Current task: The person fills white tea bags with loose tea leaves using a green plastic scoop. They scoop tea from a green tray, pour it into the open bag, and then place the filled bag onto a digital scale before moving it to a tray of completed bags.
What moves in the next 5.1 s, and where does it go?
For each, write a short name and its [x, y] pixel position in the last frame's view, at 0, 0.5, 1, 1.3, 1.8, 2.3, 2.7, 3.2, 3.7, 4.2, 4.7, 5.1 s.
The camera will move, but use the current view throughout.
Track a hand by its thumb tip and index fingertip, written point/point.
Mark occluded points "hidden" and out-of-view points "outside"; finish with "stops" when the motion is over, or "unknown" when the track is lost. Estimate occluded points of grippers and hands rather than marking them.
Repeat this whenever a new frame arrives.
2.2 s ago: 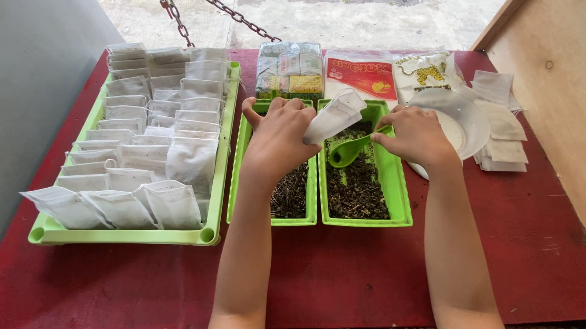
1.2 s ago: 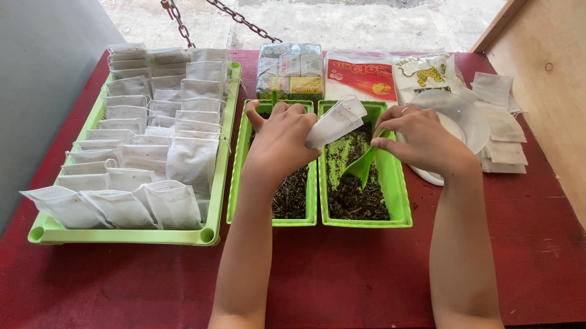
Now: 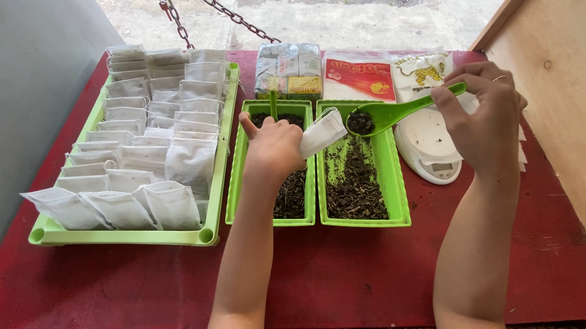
green plastic scoop: [389, 112] [384, 107] [380, 103] [375, 105] [380, 108] [376, 129] [355, 169] stops
white tea bag: [321, 133] [335, 136] [335, 133] [335, 132] [335, 132] [315, 110] [322, 98] [344, 97] [358, 92] [370, 103] [359, 95] [354, 80]
left hand: [293, 159]/[296, 150] [317, 168]/[309, 153] [323, 165]/[308, 151] [325, 167]/[308, 149] [327, 167]/[310, 150] [315, 143]/[293, 138] [315, 143]/[298, 120] [342, 144]/[324, 123] [342, 131]/[330, 120] [354, 132]/[344, 130] [347, 127]/[340, 113] [354, 112]/[347, 98]
right hand: [434, 90]/[438, 92] [418, 88]/[420, 94] [415, 88]/[420, 95] [409, 92]/[410, 99] [412, 94]/[418, 98] [404, 105]/[417, 98] [378, 148]/[382, 150] [349, 131]/[350, 112] [360, 124]/[362, 105] [360, 115]/[358, 105] [355, 134]/[360, 120] [359, 121]/[358, 118]

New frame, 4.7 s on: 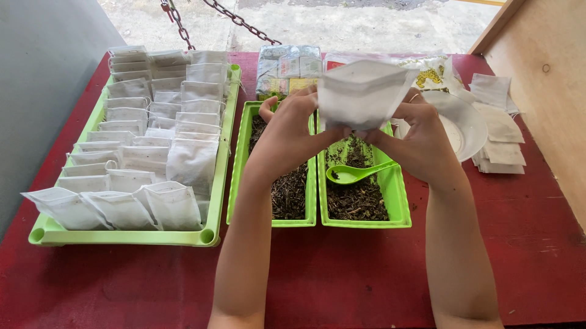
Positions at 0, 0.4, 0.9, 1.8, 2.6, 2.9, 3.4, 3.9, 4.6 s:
white tea bag: [361, 97] [356, 81] [361, 92] [364, 97] [354, 111] [348, 99] [334, 124] [342, 122] [412, 90]
left hand: [349, 128]/[342, 115] [357, 113]/[349, 100] [344, 101]/[346, 99] [349, 110]/[351, 102] [345, 134]/[336, 128] [341, 116]/[335, 110] [313, 114]/[312, 119] [321, 121]/[319, 125] [381, 83]/[383, 98]
right hand: [357, 135]/[361, 121] [361, 122]/[360, 119] [355, 128]/[351, 122] [368, 108]/[367, 99] [352, 113]/[359, 116] [359, 105]/[364, 111] [355, 127]/[355, 128] [360, 116]/[363, 116] [429, 84]/[435, 82]

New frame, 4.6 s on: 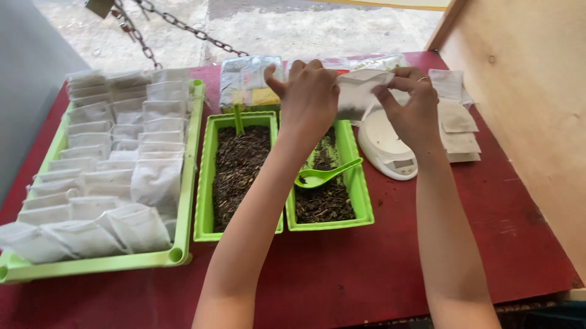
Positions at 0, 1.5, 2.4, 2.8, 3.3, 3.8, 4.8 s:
white tea bag: [357, 94] [397, 105] [396, 104] [396, 94] [260, 92] [115, 183] [144, 209]
left hand: [328, 90]/[330, 104] [371, 95]/[367, 85] [388, 89]/[386, 89] [386, 85]/[379, 83] [242, 82]/[238, 83] [76, 180]/[74, 185] [124, 175]/[124, 165]
right hand: [372, 87]/[379, 85] [442, 112]/[441, 109] [419, 100]/[418, 95] [423, 89]/[426, 85] [291, 85]/[291, 83] [148, 177]/[154, 172] [186, 183]/[191, 180]

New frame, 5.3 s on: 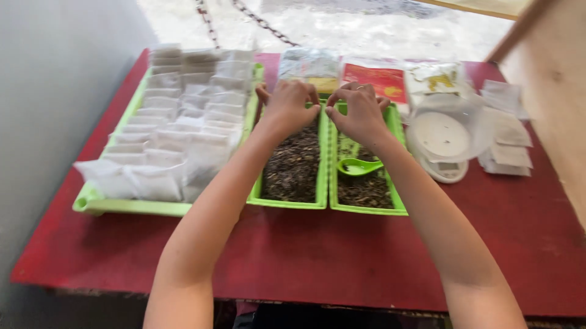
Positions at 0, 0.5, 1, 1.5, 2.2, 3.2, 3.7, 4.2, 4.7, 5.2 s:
white tea bag: [508, 129] [508, 129] [508, 129] [515, 135] [356, 93] [354, 120] [351, 119] [356, 122] [349, 129] [351, 133]
left hand: [320, 105]/[319, 103] [486, 130]/[480, 125] [493, 157]/[498, 146] [502, 155]/[503, 151] [357, 84]/[358, 94] [331, 113]/[333, 108] [338, 111]/[335, 107] [346, 116]/[345, 113] [345, 122]/[344, 122] [349, 124]/[345, 124]
right hand: [329, 112]/[331, 108] [494, 117]/[497, 118] [498, 151]/[502, 143] [525, 128]/[528, 126] [343, 122]/[343, 120] [359, 110]/[366, 105] [351, 113]/[361, 110] [353, 121]/[363, 113] [367, 110]/[361, 104] [352, 121]/[352, 118]

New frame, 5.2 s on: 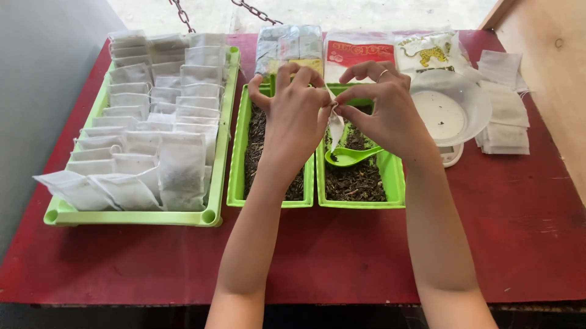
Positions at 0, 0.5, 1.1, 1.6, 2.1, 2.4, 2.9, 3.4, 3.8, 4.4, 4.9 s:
white tea bag: [336, 123] [331, 110] [331, 121] [331, 111] [335, 107] [343, 94] [340, 91] [341, 84] [331, 100] [340, 101] [316, 102]
left hand: [333, 113]/[329, 114] [315, 105]/[314, 102] [315, 108]/[315, 109] [336, 116]/[322, 105] [357, 123]/[331, 99] [338, 143]/[329, 127] [330, 104]/[324, 105] [336, 100]/[323, 76] [332, 116]/[323, 108] [336, 163]/[324, 88] [289, 121]/[300, 108]
right hand: [336, 110]/[336, 107] [348, 92]/[352, 90] [336, 101]/[344, 96] [341, 89]/[345, 84] [349, 86]/[354, 81] [361, 77]/[367, 72] [352, 81]/[357, 63] [338, 96]/[337, 82] [340, 119]/[339, 76] [356, 82]/[364, 79] [357, 120]/[354, 98]

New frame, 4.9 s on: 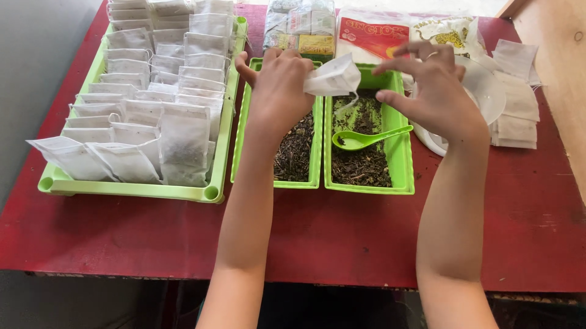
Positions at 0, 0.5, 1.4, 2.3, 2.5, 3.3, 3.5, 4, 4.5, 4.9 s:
green plastic scoop: [364, 140] [365, 139] [368, 108] [360, 137] [366, 127] [408, 75] [402, 66] [419, 45] [367, 116] [355, 143]
white tea bag: [331, 79] [334, 75] [332, 83] [335, 86] [334, 86] [347, 106] [353, 93] [327, 82] [320, 83] [323, 87]
left hand: [302, 97]/[314, 83] [313, 97]/[316, 89] [307, 101]/[310, 88] [310, 104]/[313, 89] [310, 104]/[312, 91] [353, 131]/[332, 119] [361, 121]/[343, 113] [332, 103]/[310, 104] [319, 106]/[301, 96] [320, 108]/[304, 99]
right hand: [374, 99]/[372, 75] [382, 143]/[388, 138] [388, 93]/[396, 89] [364, 114]/[370, 117] [381, 100]/[383, 100] [453, 44]/[449, 51] [445, 59]/[434, 58] [475, 51]/[469, 48] [378, 99]/[381, 95] [359, 120]/[363, 125]

